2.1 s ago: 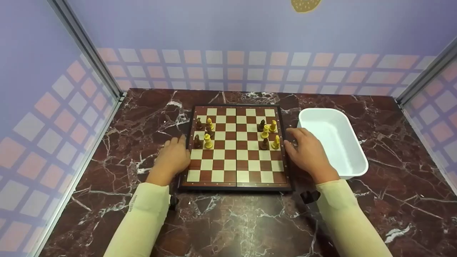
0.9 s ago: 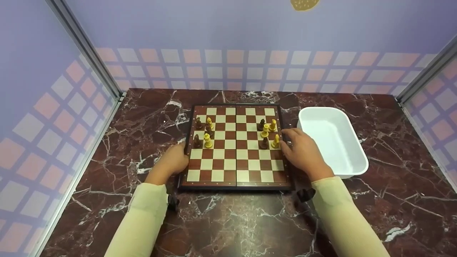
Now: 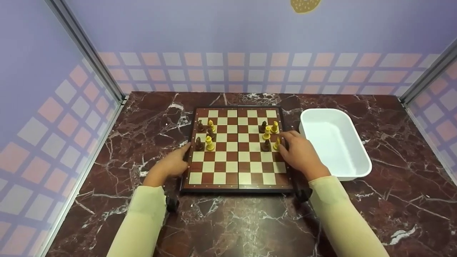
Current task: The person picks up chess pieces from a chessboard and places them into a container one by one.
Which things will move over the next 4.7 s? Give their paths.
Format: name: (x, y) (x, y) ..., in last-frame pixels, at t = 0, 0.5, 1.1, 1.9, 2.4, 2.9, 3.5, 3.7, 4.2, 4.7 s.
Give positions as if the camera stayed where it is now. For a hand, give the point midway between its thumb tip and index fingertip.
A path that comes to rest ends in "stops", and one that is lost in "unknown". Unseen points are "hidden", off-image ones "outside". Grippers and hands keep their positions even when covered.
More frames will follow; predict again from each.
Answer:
yellow chess knight: (277, 144) (276, 145) (277, 145) (290, 139) (300, 136) (311, 134) (320, 133) (323, 134) (327, 139) (337, 165)
right hand: (276, 137) (276, 137) (277, 136) (290, 132) (299, 128) (310, 126) (321, 125) (323, 126) (325, 130) (326, 131)

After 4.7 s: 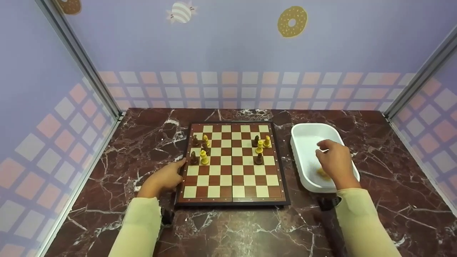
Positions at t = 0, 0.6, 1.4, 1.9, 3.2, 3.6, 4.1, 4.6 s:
right hand: (315, 145) (306, 142) (288, 144) (280, 145) (265, 148) (258, 149) (254, 152) (255, 153)

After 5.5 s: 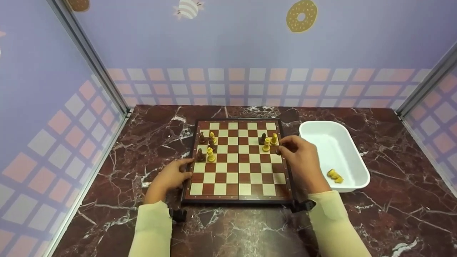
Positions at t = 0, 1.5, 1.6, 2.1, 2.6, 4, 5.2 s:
dark brown chess piece: (279, 151) (321, 148) (321, 150) (331, 155) (340, 161) stops
right hand: (277, 143) (319, 138) (319, 140) (315, 138) (294, 133) (263, 137) (266, 134)

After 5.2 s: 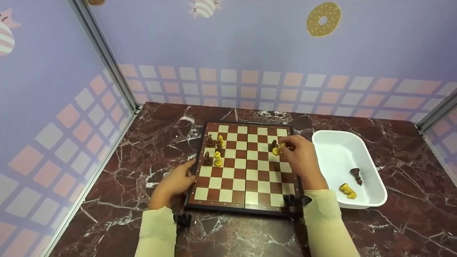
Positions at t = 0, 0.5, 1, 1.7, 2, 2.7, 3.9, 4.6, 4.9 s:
tall yellow chess piece: (278, 149) (281, 147) (289, 146) (304, 146) (312, 145) (330, 144) (344, 151) (340, 179) (340, 179)
right hand: (278, 142) (281, 139) (289, 138) (306, 137) (314, 136) (332, 135) (342, 142) (338, 142) (334, 141)

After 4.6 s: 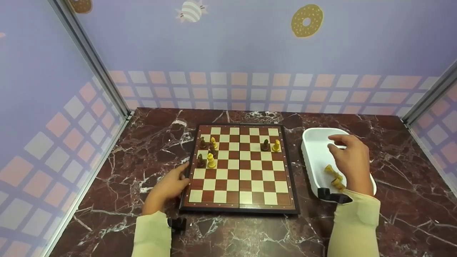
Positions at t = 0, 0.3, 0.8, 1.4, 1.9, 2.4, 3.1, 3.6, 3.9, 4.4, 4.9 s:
right hand: (327, 138) (322, 138) (312, 137) (296, 135) (283, 136) (278, 136) (273, 139) (272, 142) (275, 142) (279, 138) (284, 134)

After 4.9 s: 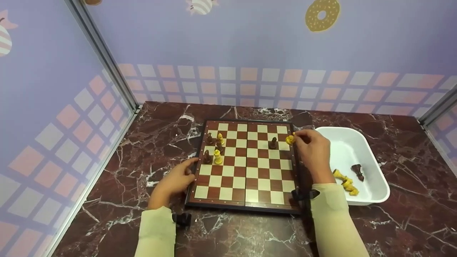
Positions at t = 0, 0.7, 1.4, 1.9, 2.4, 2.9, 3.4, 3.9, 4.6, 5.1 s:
yellow chess bishop: (291, 138) (300, 134) (315, 133) (326, 135) (333, 138) (341, 143) (347, 168) stops
right hand: (294, 132) (303, 128) (319, 127) (329, 128) (335, 130) (344, 134) (347, 134) (339, 131) (321, 128) (312, 127)

